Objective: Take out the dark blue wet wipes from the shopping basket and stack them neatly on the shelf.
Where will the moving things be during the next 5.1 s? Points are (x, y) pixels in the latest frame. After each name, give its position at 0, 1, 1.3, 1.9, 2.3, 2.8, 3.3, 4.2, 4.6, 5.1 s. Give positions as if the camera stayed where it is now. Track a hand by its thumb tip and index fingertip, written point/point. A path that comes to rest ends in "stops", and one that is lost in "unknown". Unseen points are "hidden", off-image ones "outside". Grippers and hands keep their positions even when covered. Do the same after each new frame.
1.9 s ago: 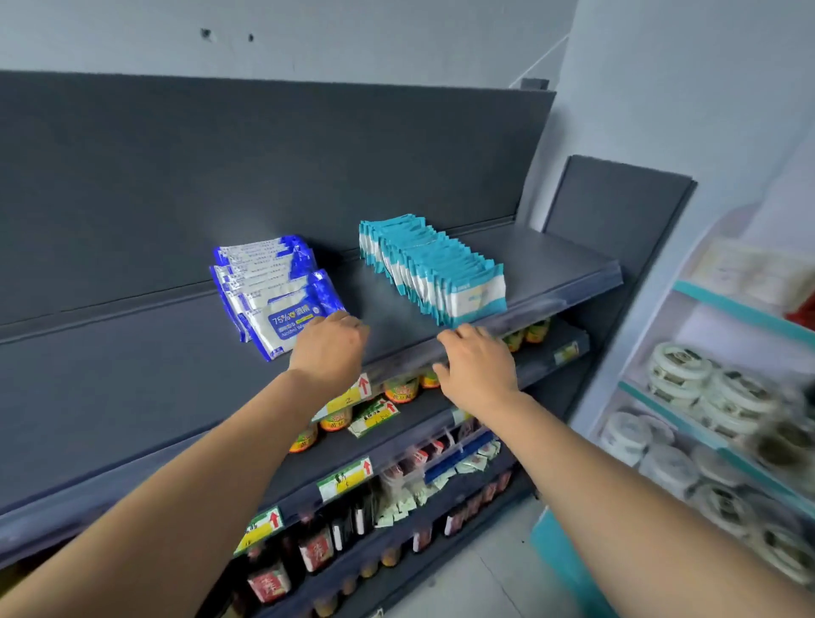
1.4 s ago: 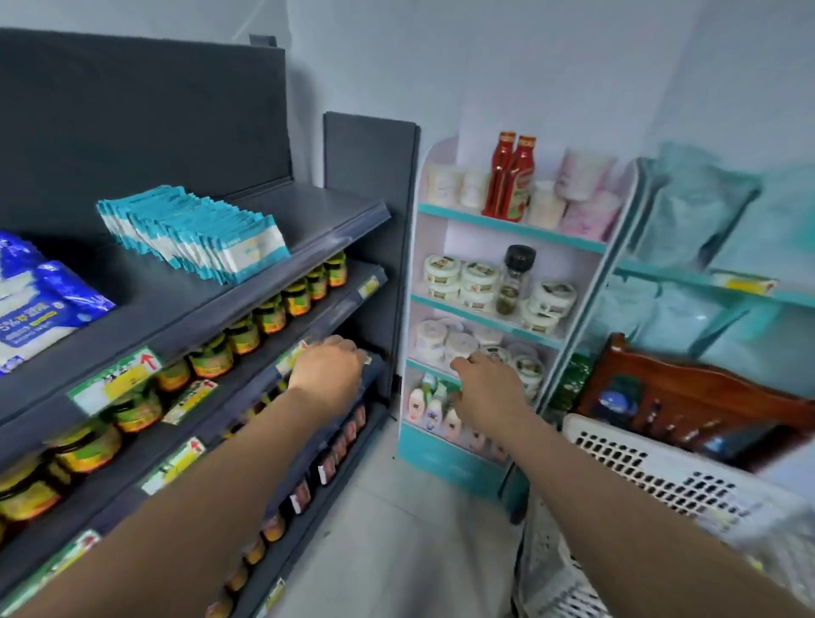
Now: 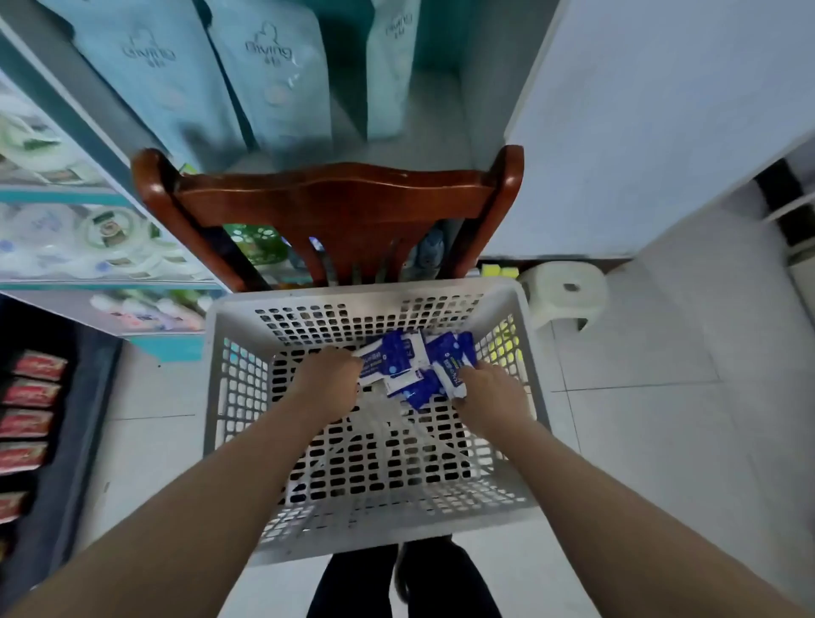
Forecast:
dark blue wet wipe packs: (407, 386) (407, 386) (407, 386) (364, 399) (376, 407) (368, 403) (364, 406) (290, 441) outside hidden
dark blue wet wipe pack: (453, 347) (453, 347) (453, 347) (453, 347) (453, 347) (432, 354) (427, 356) (333, 403) outside hidden
dark blue wet wipe packs: (386, 357) (398, 352) (402, 351) (389, 361) (389, 361) (389, 361) (389, 361) (389, 361) (389, 361) hidden
left hand: (354, 377)/(352, 368) (379, 390)/(383, 375) (382, 383)/(392, 377) (353, 391)/(354, 381) (362, 403)/(370, 395) (356, 406)/(355, 387) (353, 402)/(355, 378) (289, 433)/(286, 430) outside unknown
right hand: (454, 392)/(458, 373) (455, 403)/(452, 358) (445, 388)/(435, 360) (457, 415)/(452, 399) (458, 419)/(452, 397) (452, 348)/(453, 340) (425, 365)/(444, 335) (328, 412)/(340, 358) outside unknown

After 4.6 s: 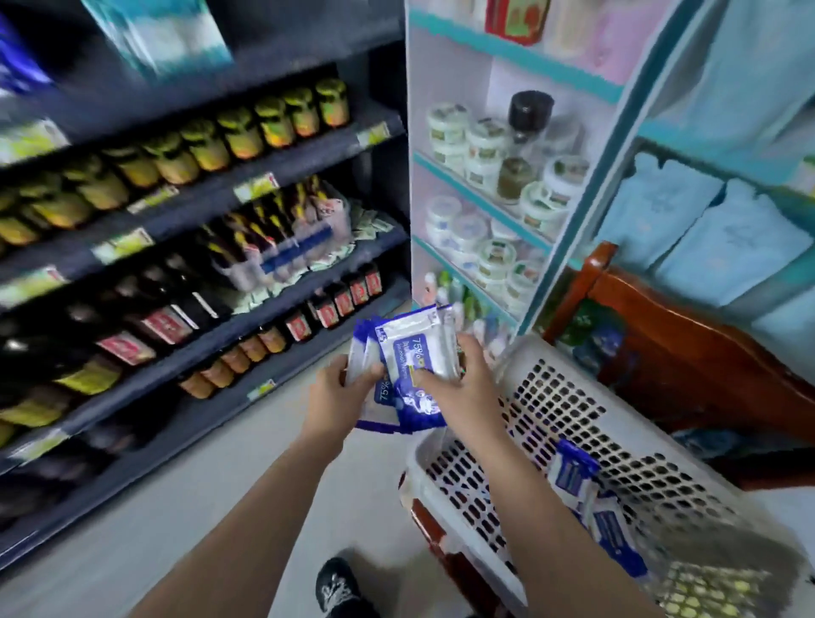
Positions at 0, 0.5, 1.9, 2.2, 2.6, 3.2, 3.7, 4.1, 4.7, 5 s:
dark blue wet wipe packs: (373, 380) (58, 263) outside outside outside hidden hidden hidden hidden hidden
dark blue wet wipe pack: (419, 366) (146, 238) outside outside outside outside stops
left hand: (380, 364)/(374, 369) (110, 275)/(94, 254) outside outside outside outside (43, 99)/(56, 71) (199, 184)/(222, 164) (470, 398)/(492, 383) (550, 451)/(565, 444)
right hand: (418, 374)/(441, 345) (139, 242)/(164, 206) outside outside outside (42, 85)/(40, 46) (131, 116)/(143, 91) (274, 215)/(298, 192) (560, 481)/(581, 464) (636, 557)/(644, 539)

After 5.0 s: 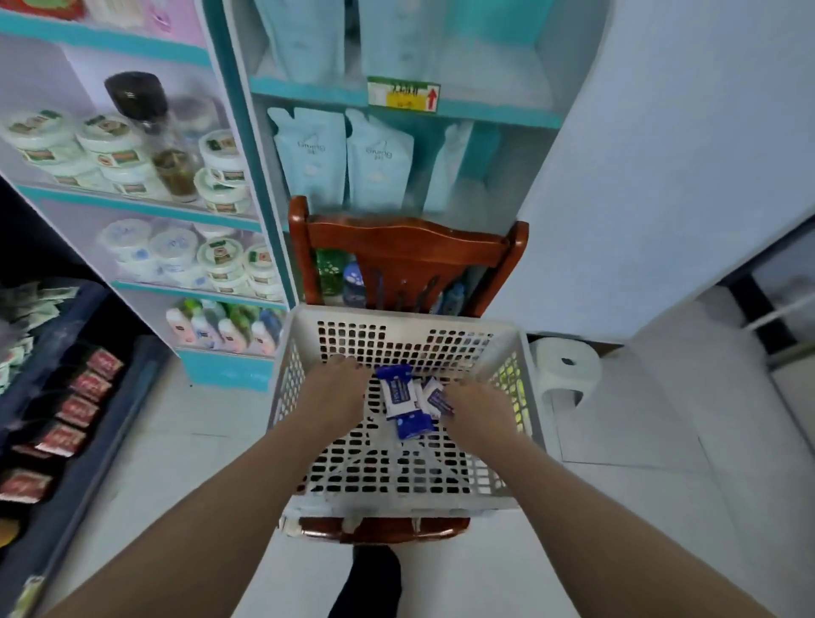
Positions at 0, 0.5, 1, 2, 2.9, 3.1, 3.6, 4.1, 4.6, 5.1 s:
dark blue wet wipe packs: (400, 396) (400, 396) (402, 398) (414, 421) (378, 410) (343, 402) (68, 524) outside hidden hidden
dark blue wet wipe pack: (437, 400) (437, 400) (438, 406) (452, 418) (404, 380) (367, 363) (131, 418) outside hidden hidden
left hand: (357, 389)/(365, 375) (400, 401)/(395, 395) (404, 399)/(386, 396) (408, 401)/(429, 392) (375, 413)/(360, 406) (340, 402)/(314, 399) (42, 542)/(32, 550) outside unknown
right hand: (446, 410)/(445, 394) (457, 408)/(458, 400) (441, 419)/(455, 394) (465, 418)/(465, 416) (421, 381)/(416, 373) (388, 365)/(384, 351) (163, 414)/(148, 399) outside unknown

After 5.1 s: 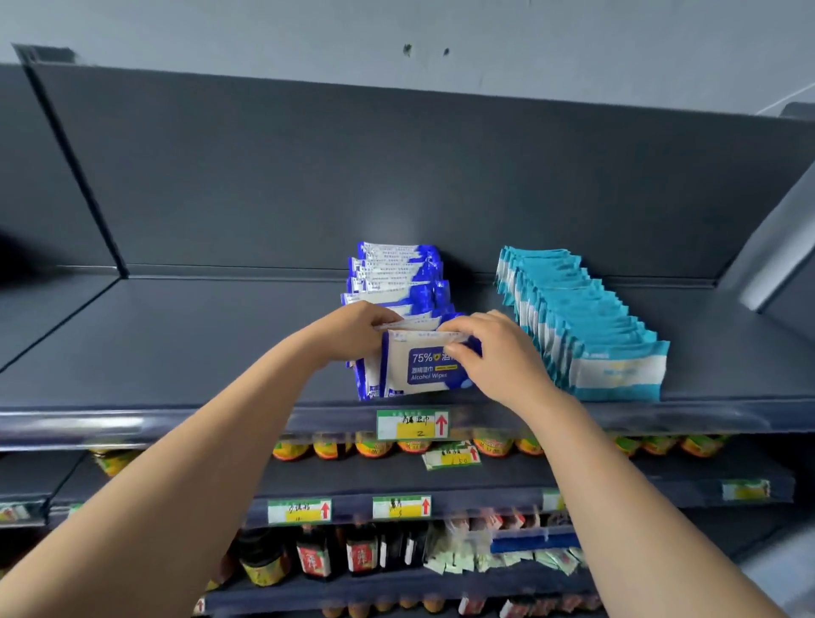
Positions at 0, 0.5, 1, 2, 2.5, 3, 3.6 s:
dark blue wet wipe packs: (373, 357) (393, 322) (392, 325) (398, 335) stops
dark blue wet wipe pack: (427, 362) (416, 362) (399, 356) (402, 370) stops
left hand: (385, 331)/(408, 338) (409, 383)/(370, 298) (383, 371)/(332, 291) (387, 303)/(341, 264) (353, 254)/(389, 283) (348, 234)/(397, 270) (378, 380)/(376, 287)
right hand: (447, 340)/(440, 322) (417, 346)/(431, 298) (398, 376)/(439, 293) (400, 335)/(447, 279) (424, 280)/(418, 292) (433, 244)/(417, 267) (406, 370)/(413, 294)

